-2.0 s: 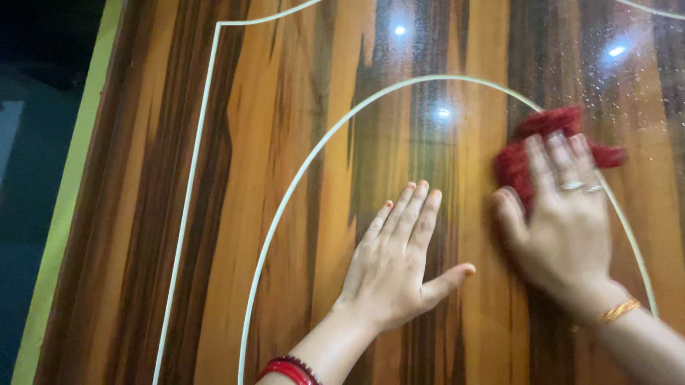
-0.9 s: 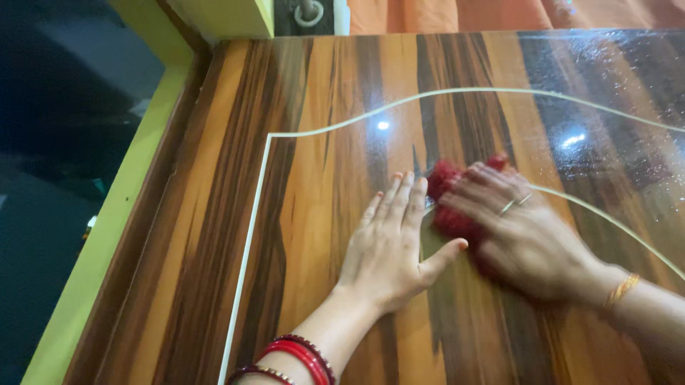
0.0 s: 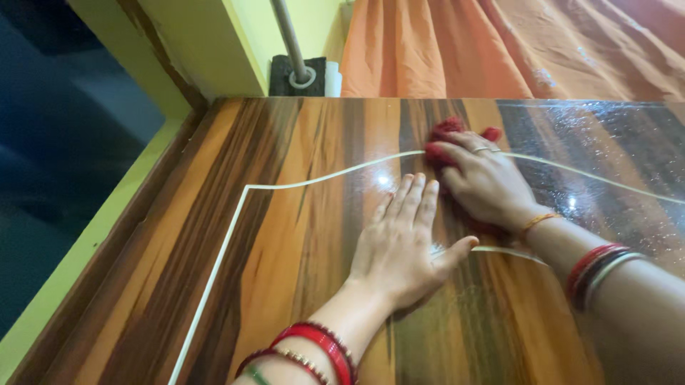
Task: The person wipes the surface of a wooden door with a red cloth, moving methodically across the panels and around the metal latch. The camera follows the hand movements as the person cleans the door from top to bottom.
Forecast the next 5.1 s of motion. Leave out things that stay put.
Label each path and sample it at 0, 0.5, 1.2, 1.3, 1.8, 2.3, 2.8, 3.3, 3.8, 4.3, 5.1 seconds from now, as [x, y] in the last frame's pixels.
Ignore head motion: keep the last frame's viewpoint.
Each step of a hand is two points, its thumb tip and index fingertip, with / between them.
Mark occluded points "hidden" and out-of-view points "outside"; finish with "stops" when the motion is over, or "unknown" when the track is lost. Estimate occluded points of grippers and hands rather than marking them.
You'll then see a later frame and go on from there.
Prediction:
red cloth: [452, 144] [557, 130] [591, 115] [620, 115] [462, 87] [589, 102] [443, 107] [611, 137] [453, 194] [484, 169] [406, 148]
left hand: [473, 241]/[427, 177] [478, 194]/[433, 143] [516, 154]/[467, 113] [510, 153]/[463, 117] [491, 153]/[441, 113] [491, 160]/[444, 123] [494, 159]/[448, 106] [476, 210]/[427, 155] [460, 223]/[401, 173] [423, 245]/[377, 194] [311, 260]/[271, 206]
right hand: [446, 171]/[431, 148] [525, 143]/[532, 129] [577, 124]/[573, 104] [604, 117]/[609, 99] [447, 101]/[446, 91] [570, 99]/[575, 84] [427, 150]/[423, 117] [587, 145]/[602, 127] [442, 237]/[433, 196] [455, 190]/[473, 160] [379, 171]/[395, 149]

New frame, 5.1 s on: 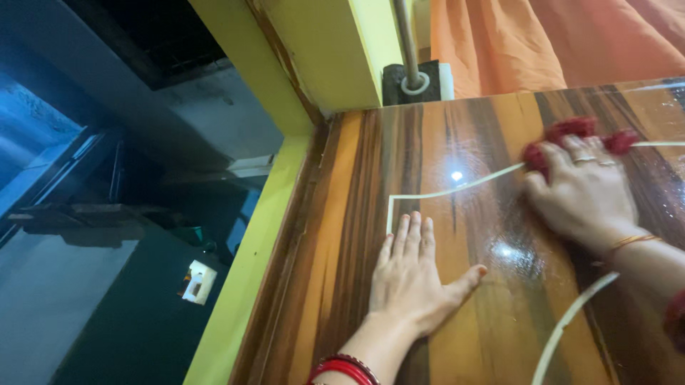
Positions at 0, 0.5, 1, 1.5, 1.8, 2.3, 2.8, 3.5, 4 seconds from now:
red cloth: [569, 144] [426, 180] [476, 142] [461, 137] [485, 119] [361, 145] [555, 107] [466, 91] [512, 97]
left hand: [480, 270]/[418, 215] [422, 243]/[371, 204] [415, 253]/[364, 209] [402, 239]/[354, 205] [374, 215]/[333, 188] [356, 202]/[318, 171] [412, 185]/[378, 153] [432, 165]/[394, 137] [427, 189]/[390, 160]
right hand: [535, 172]/[550, 146] [433, 222]/[415, 193] [454, 170]/[463, 150] [457, 167]/[447, 142] [454, 142]/[469, 123] [356, 173]/[346, 152] [522, 115]/[540, 89] [457, 112]/[450, 97] [482, 117]/[499, 106]

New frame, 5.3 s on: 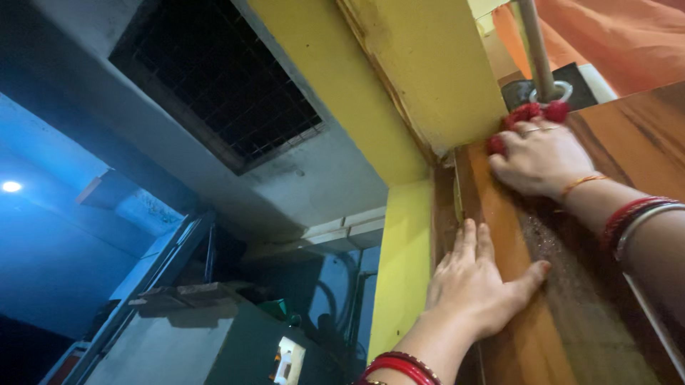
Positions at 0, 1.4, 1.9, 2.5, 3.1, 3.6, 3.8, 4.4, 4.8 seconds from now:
red cloth: [526, 122] [470, 151] [471, 166] [490, 206] [499, 329] [504, 299] outside outside outside
left hand: [545, 267]/[471, 221] [538, 286]/[474, 225] [540, 287]/[478, 227] [600, 366]/[473, 280] outside/[457, 357] outside outside outside outside
right hand: [499, 157]/[512, 143] [459, 178]/[449, 163] [476, 193]/[454, 176] [513, 242]/[478, 215] outside/[476, 345] [529, 369]/[488, 311] outside outside outside

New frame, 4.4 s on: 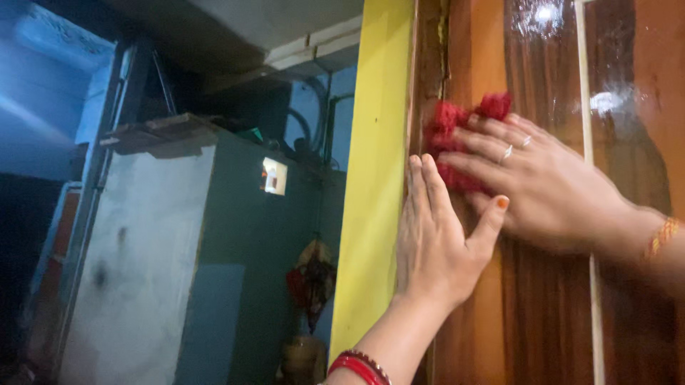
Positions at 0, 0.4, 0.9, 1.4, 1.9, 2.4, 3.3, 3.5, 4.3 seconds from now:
red cloth: [462, 139] [480, 144] [489, 270] [641, 128] outside outside outside outside outside
left hand: [505, 204]/[420, 155] [507, 228]/[427, 172] [512, 279]/[439, 213] [609, 307]/[521, 219] outside/[615, 236] outside outside outside outside
right hand: [470, 197]/[447, 146] [498, 195]/[463, 158] [507, 354]/[484, 288] [639, 181]/[627, 131] outside outside outside outside outside

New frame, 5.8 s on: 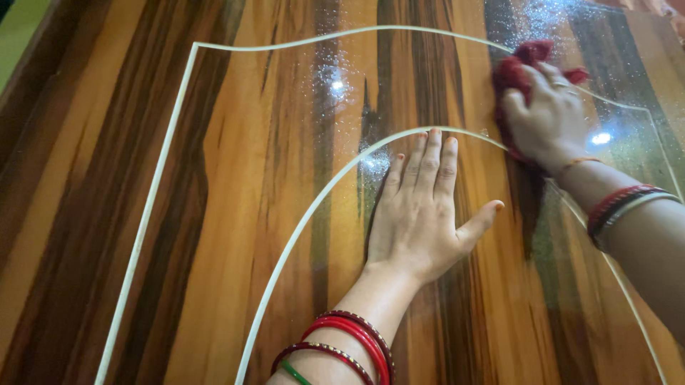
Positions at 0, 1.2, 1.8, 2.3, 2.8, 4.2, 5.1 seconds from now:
red cloth: [527, 83] [565, 260] [556, 285] outside outside outside outside
left hand: [494, 207]/[446, 135] [525, 309]/[476, 223] [524, 298]/[474, 222] outside/[648, 290] outside/[675, 348] outside/[676, 353] outside
right hand: [511, 91]/[525, 65] [559, 314]/[558, 263] [522, 346]/[537, 286] outside outside outside outside

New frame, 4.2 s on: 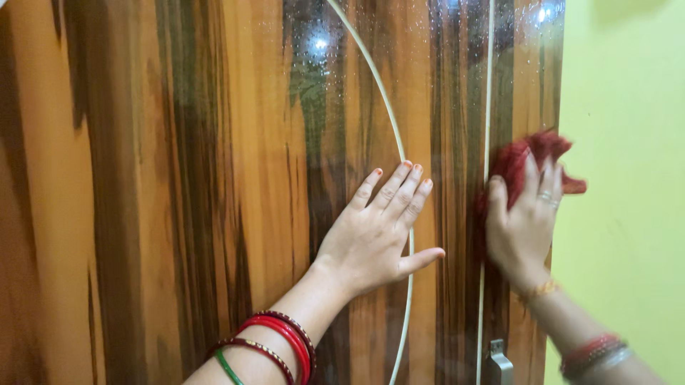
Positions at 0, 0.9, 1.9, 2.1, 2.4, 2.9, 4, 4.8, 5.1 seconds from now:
red cloth: [528, 171] [549, 67] [546, 27] [548, 88] [547, 222] [548, 200] [545, 356] outside [541, 382]
left hand: [439, 253]/[422, 180] [510, 200]/[497, 129] [509, 201]/[496, 131] [510, 199]/[497, 130] [512, 203]/[496, 137] [510, 328]/[492, 248] outside/[501, 338] stops
right hand: [496, 182]/[529, 151] [530, 75]/[566, 44] [539, 13]/outside [534, 91]/[569, 69] [543, 221]/[568, 201] [554, 162]/[558, 166] [548, 328]/[532, 323] [542, 379]/[528, 379] [546, 345]/[531, 333]

